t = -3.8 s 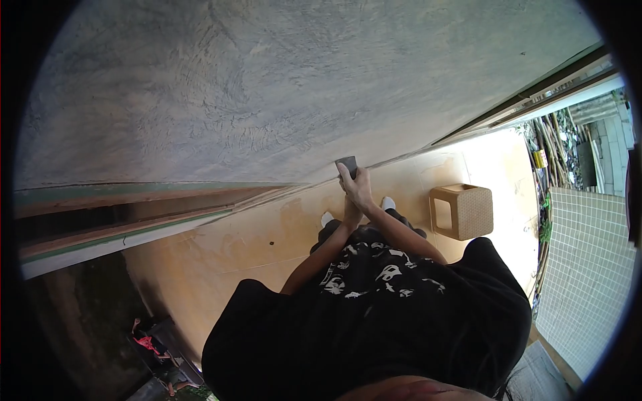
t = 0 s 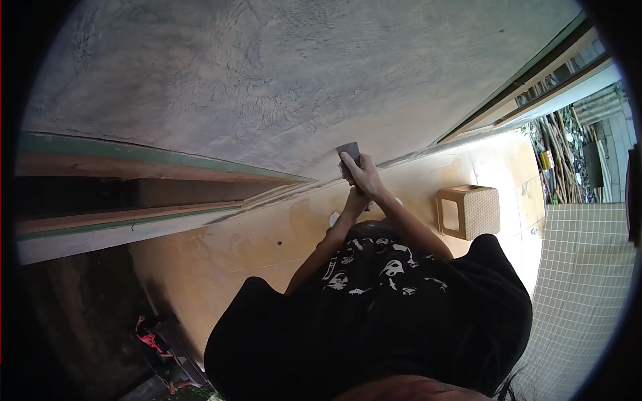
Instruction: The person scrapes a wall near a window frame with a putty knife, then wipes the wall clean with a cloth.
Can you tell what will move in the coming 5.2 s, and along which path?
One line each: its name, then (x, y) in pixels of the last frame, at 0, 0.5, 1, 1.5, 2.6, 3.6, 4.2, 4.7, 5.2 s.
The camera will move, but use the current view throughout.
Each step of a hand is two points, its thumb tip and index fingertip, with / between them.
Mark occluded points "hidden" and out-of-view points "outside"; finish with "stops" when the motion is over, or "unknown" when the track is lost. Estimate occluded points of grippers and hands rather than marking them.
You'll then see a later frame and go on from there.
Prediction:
metal putty knife: (352, 156) (333, 164) (332, 164) (332, 162) (333, 164) (340, 161) (340, 162) (339, 161) (331, 162)
left hand: (375, 186)/(374, 192) (340, 206)/(354, 197) (351, 208)/(342, 220) (348, 207)/(341, 216) (352, 207)/(353, 211) (363, 203)/(358, 199) (361, 192)/(358, 192) unknown
right hand: (344, 153)/(345, 169) (325, 165)/(328, 171) (322, 163)/(327, 170) (322, 162)/(326, 175) (322, 162)/(327, 180) (330, 160)/(335, 178) (330, 159)/(332, 174) (329, 158)/(332, 175) (318, 158)/(324, 172)

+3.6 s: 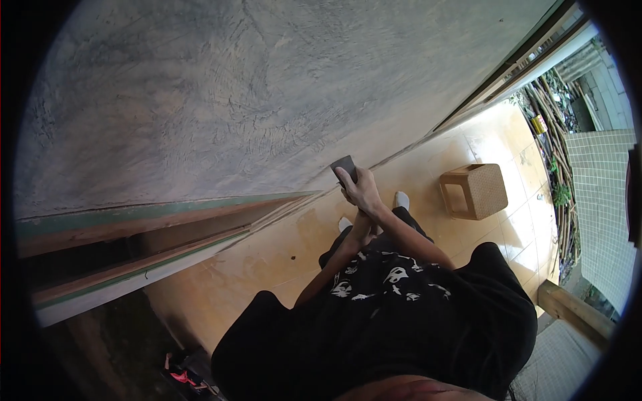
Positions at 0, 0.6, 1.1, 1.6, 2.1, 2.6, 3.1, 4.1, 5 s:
right hand: (338, 169)/(346, 186) (337, 168)/(342, 183) (337, 168)/(342, 183) (327, 170)/(335, 183) (334, 167)/(339, 179) (334, 167)/(340, 183) (334, 169)/(340, 183) (328, 171)/(332, 186) (324, 172)/(330, 188)

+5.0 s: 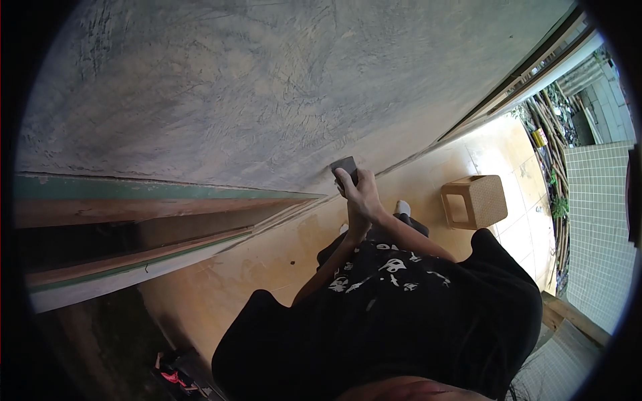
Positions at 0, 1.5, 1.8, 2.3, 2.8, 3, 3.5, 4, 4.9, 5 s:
metal putty knife: (348, 168) (349, 165) (354, 172) (361, 176) (361, 175) (361, 175) (362, 175) (352, 172) (340, 224) (331, 231)
folded gray sanding cloth: hidden hidden hidden hidden hidden hidden hidden hidden (363, 212) (382, 191)
left hand: (372, 195)/(370, 199) (373, 194)/(372, 195) (380, 203)/(375, 205) (386, 205)/(378, 211) (383, 208)/(376, 209) (381, 201)/(377, 202) (382, 196)/(377, 197) (376, 204)/(373, 207) (349, 248)/(341, 250) (342, 253)/(332, 256)
right hand: (338, 172)/(342, 189) (341, 165)/(345, 180) (347, 173)/(351, 187) (354, 174)/(357, 189) (353, 173)/(359, 189) (353, 171)/(359, 186) (353, 173)/(359, 187) (344, 169)/(351, 179) (363, 212)/(358, 214) (378, 194)/(375, 190)

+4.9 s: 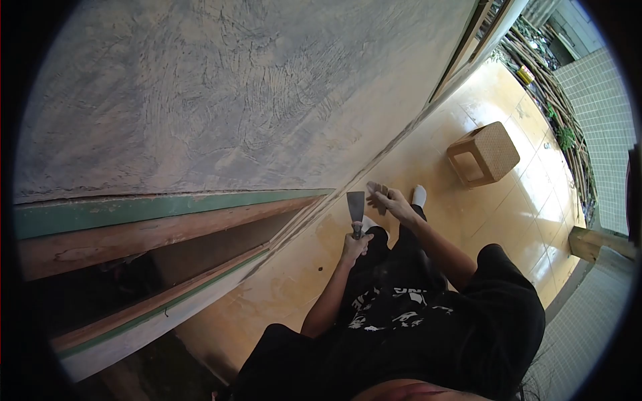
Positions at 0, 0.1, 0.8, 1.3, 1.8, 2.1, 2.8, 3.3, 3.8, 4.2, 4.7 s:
metal putty knife: (356, 213) (348, 222) (320, 258) (341, 219) (332, 236) (333, 243) (341, 228) (350, 227) (370, 235) (363, 240) (362, 251)
folded gray sanding cloth: (376, 191) (389, 163) (365, 184) (357, 228) (351, 250) (356, 259) (363, 249) (374, 245) (381, 243) (371, 250) (353, 240)
left hand: (372, 235)/(364, 240) (366, 243)/(357, 249) (342, 262)/(338, 272) (359, 237)/(354, 236) (351, 254)/(346, 253) (352, 258)/(348, 259) (360, 246)/(354, 246) (366, 247)/(360, 252) (375, 251)/(371, 255) (366, 256)/(361, 257) (355, 260)/(353, 255)
right hand: (376, 191)/(371, 196) (386, 167)/(382, 165) (377, 172)/(363, 172) (365, 224)/(354, 224) (359, 252)/(352, 254) (362, 260)/(360, 259) (373, 250)/(369, 252) (387, 244)/(385, 242) (390, 243)/(384, 239) (377, 240)/(368, 242) (360, 241)/(357, 244)

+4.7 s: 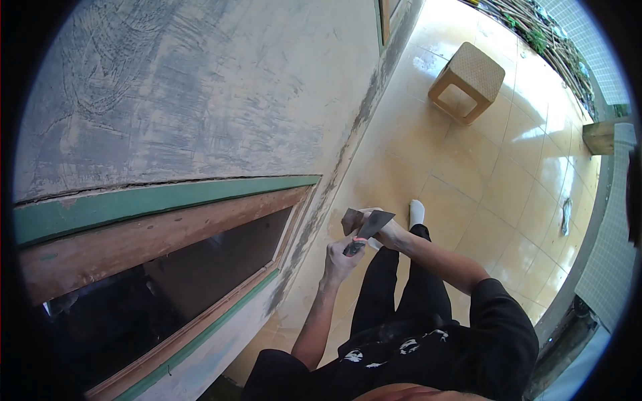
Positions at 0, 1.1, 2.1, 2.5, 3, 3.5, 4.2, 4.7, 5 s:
metal putty knife: (369, 230) (303, 243) (278, 258) (280, 265) (285, 269) (287, 271) (285, 274) (276, 275) (273, 275)
folded gray sanding cloth: (351, 221) (229, 121) (299, 72) (279, 98) (222, 120) (320, 73) (253, 162) (271, 160) (271, 163)
left hand: (364, 245)/(360, 240) (320, 256)/(318, 251) (300, 256)/(298, 253) (300, 262)/(300, 260) (304, 270)/(302, 269) (310, 267)/(309, 266) (314, 272)/(312, 271) (310, 277)/(309, 277) (305, 281)/(305, 282)
right hand: (360, 218)/(358, 224) (259, 86)/(264, 51) (271, 108)/(283, 72) (276, 130)/(284, 103) (252, 119)/(241, 90) (278, 122)/(277, 97) (260, 181)/(262, 145) (269, 188)/(281, 147) (281, 183)/(276, 146)

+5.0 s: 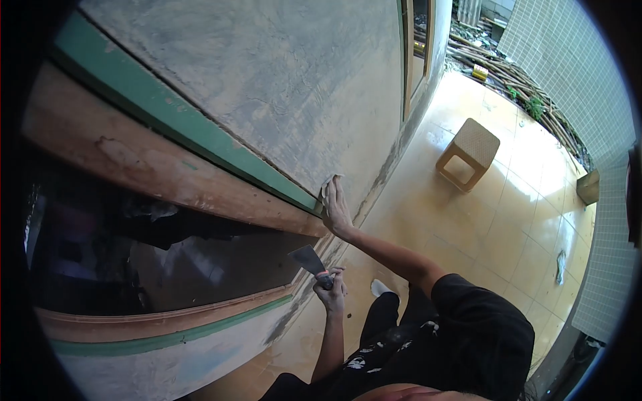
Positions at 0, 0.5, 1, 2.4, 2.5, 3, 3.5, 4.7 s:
metal putty knife: (314, 266) (326, 272) (389, 239) (465, 131) (462, 113) (430, 75) (415, 74) (406, 78)
folded gray sanding cloth: (325, 189) (360, 225) (415, 248) hidden hidden hidden hidden hidden
left hand: (338, 273)/(337, 274) (347, 285)/(347, 283) (418, 256)/(412, 253) (474, 160)/(467, 164) (476, 141)/(468, 141) (455, 94)/(457, 100) (438, 87)/(439, 92) (428, 94)/(434, 100)
right hand: (328, 205)/(332, 178) (364, 229)/(361, 220) (419, 243)/(428, 224) (468, 120)/(464, 125) (462, 103)/(459, 108) (429, 63)/(428, 69) (411, 62)/(410, 68) (402, 68)/(410, 74)

